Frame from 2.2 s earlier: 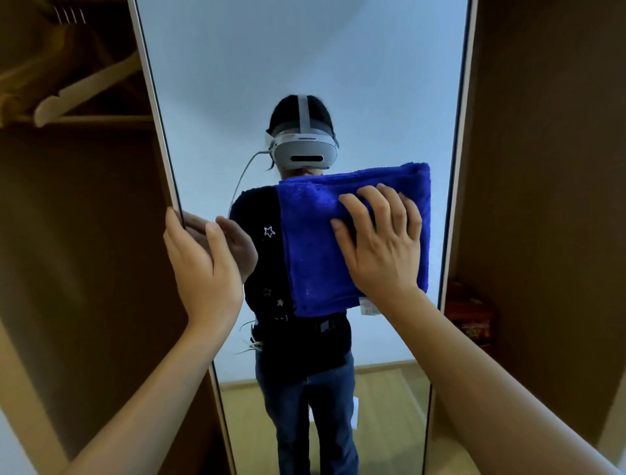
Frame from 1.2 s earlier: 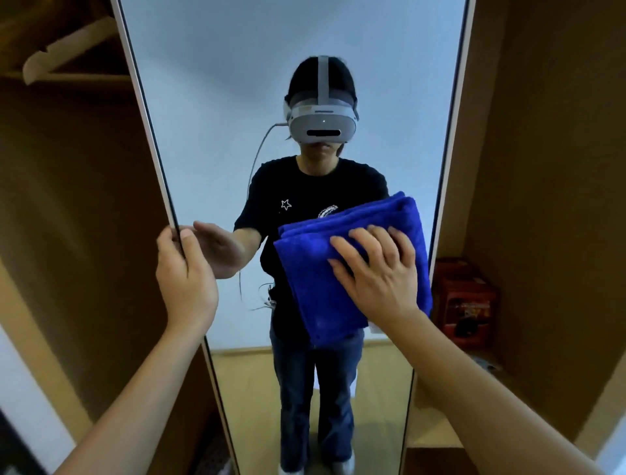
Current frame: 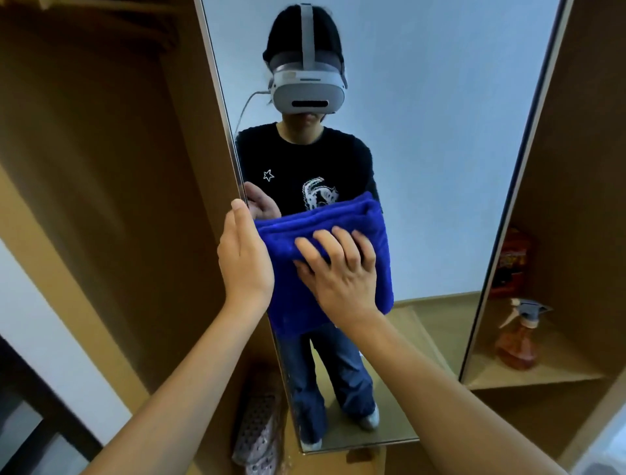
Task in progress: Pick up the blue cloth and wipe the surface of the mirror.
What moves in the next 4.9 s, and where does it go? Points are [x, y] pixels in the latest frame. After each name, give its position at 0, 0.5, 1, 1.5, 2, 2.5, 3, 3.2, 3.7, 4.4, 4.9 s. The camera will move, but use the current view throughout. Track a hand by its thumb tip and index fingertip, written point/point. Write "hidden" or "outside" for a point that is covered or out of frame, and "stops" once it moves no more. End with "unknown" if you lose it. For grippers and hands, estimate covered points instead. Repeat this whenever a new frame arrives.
folded blue cloth: [321, 264] [316, 269] [315, 310] [321, 333] [365, 304] [409, 275] [404, 301] [408, 297] [410, 320] [429, 332] [420, 386]
tall framed mirror: [377, 186] [369, 207] [381, 220] [384, 232] [378, 230] [374, 221] [370, 250] [366, 271] [369, 303] [372, 318] [374, 335]
left hand: [235, 203]/[264, 203] [240, 209]/[262, 210] [252, 207]/[262, 200] [251, 214]/[261, 209] [264, 270]/[277, 267] [272, 289]/[276, 274] [276, 296]/[268, 274] [280, 311]/[269, 288] [296, 331]/[273, 303] [298, 330]/[267, 310] [306, 363]/[275, 344]
right hand: [298, 251]/[305, 234] [294, 250]/[286, 231] [292, 301]/[279, 285] [312, 335]/[289, 321] [350, 291]/[352, 280] [394, 252]/[404, 234] [391, 279]/[397, 256] [396, 274]/[405, 253] [402, 301]/[408, 279] [423, 321]/[429, 297] [412, 368]/[417, 350]

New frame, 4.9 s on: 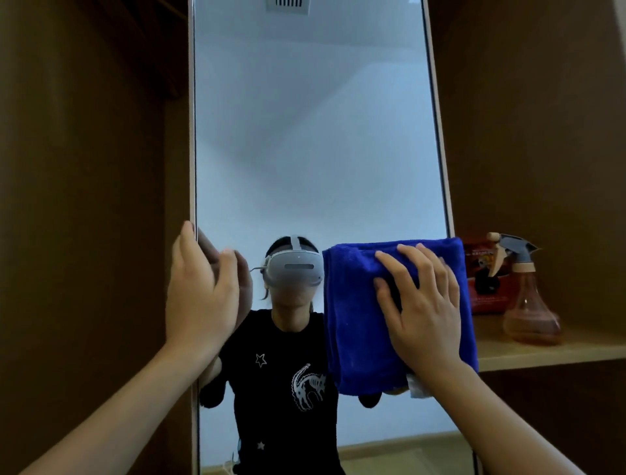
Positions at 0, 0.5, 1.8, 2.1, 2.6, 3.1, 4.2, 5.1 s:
folded blue cloth: [399, 315] [402, 350] [275, 336] [271, 377] [257, 455] outside [409, 363] outside
tall framed mirror: [323, 215] [330, 242] [334, 245] [334, 246] [336, 261] [337, 275] [316, 284] [311, 59]
left hand: [227, 244]/[189, 214] [216, 316]/[200, 297] [186, 349]/[209, 327] [177, 349]/[215, 358] [177, 354]/[196, 343] [195, 359]/[223, 360] [207, 362]/[189, 341] [392, 445]/[377, 391]
right hand: [381, 281]/[383, 252] [386, 317]/[392, 287] [259, 301]/[262, 273] [247, 344]/[245, 314] [233, 422]/[237, 386] [269, 437]/[273, 408] [391, 331]/[396, 307] [428, 459]/[406, 421]

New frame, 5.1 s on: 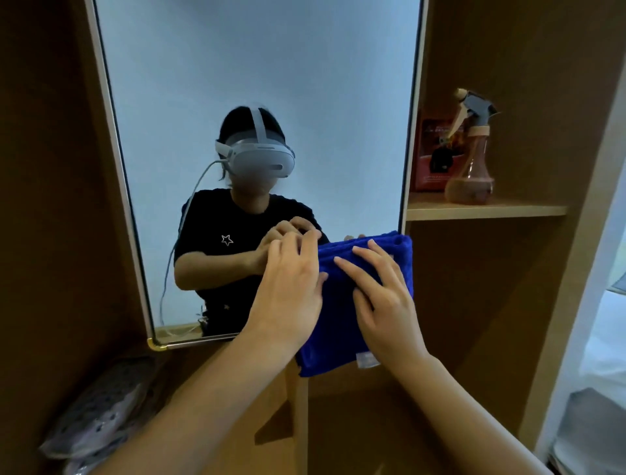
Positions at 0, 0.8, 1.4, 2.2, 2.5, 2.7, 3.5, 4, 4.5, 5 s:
folded blue cloth: [352, 302] [343, 237] outside outside outside outside outside outside outside outside
left hand: [326, 270]/[319, 228] [308, 191]/[308, 182] outside outside outside outside outside outside outside outside
right hand: [355, 280]/[342, 254] [361, 207]/[381, 211] outside outside outside outside unknown

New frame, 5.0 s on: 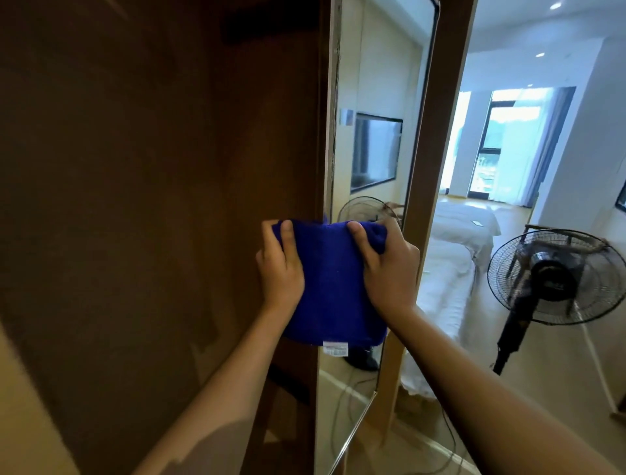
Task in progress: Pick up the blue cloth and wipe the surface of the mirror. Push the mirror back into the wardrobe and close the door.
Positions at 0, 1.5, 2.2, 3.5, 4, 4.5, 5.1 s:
folded blue cloth: [333, 283] outside outside [491, 399] [478, 343] [479, 311] [433, 298]
left hand: [287, 223]/[298, 228] [290, 464]/[291, 454] outside [449, 335]/[449, 354] [441, 295]/[445, 310] [432, 288]/[428, 304] [422, 301]/[403, 294]
right hand: [356, 224]/[366, 234] [335, 466]/[339, 452] outside [528, 358]/[517, 374] [509, 353]/[494, 328] [485, 295]/[472, 290] [429, 286]/[424, 283]

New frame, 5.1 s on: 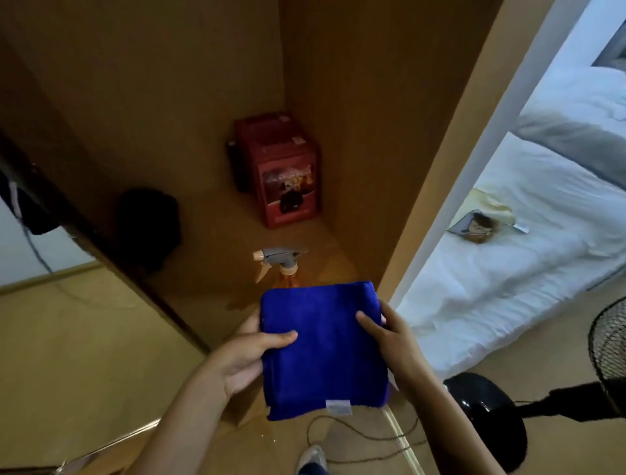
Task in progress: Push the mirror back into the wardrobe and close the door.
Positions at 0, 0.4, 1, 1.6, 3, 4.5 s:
folded blue cloth: [323, 349] [302, 355] [262, 338] [247, 300] [244, 313] [244, 313]
tall framed mirror: [73, 333] [73, 333] [73, 333] [73, 333] outside outside
left hand: [301, 339]/[290, 303] [284, 346]/[260, 320] [253, 339]/[233, 316] [239, 299]/[209, 277] [107, 434]/[84, 397] outside
right hand: [359, 310]/[356, 298] [327, 312]/[327, 305] [275, 321]/[279, 305] [269, 307]/[253, 281] [85, 272]/[42, 270] unknown

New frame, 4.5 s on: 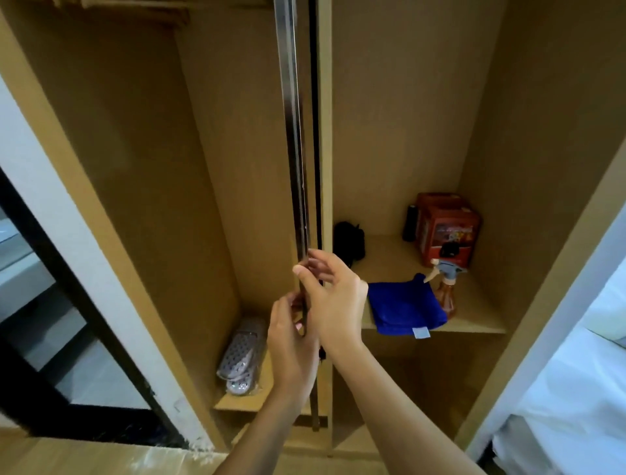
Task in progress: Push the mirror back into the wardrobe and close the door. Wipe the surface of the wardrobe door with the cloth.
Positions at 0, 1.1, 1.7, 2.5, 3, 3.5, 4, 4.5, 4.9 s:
folded blue cloth: [404, 306] [404, 306] [404, 306] [404, 306] [404, 306] [404, 306] [404, 306] [401, 310] [398, 324]
tall framed mirror: [298, 196] [299, 139] [304, 146] [310, 129] [312, 154] [313, 266] stops
left hand: [311, 313]/[307, 295] [308, 241]/[291, 201] [312, 212]/[298, 177] [316, 201]/[304, 169] [327, 232]/[327, 209] [373, 319]/[372, 309] [393, 309]/[381, 304] [382, 320]/[369, 310] [383, 324]/[381, 327]
right hand: [301, 267]/[309, 246] [230, 72]/outside [249, 72]/outside [265, 81]/[284, 16] [333, 170]/[336, 120] [437, 305]/[440, 286] [440, 308]/[445, 297] [427, 310]/[429, 308] [417, 308]/[420, 310]

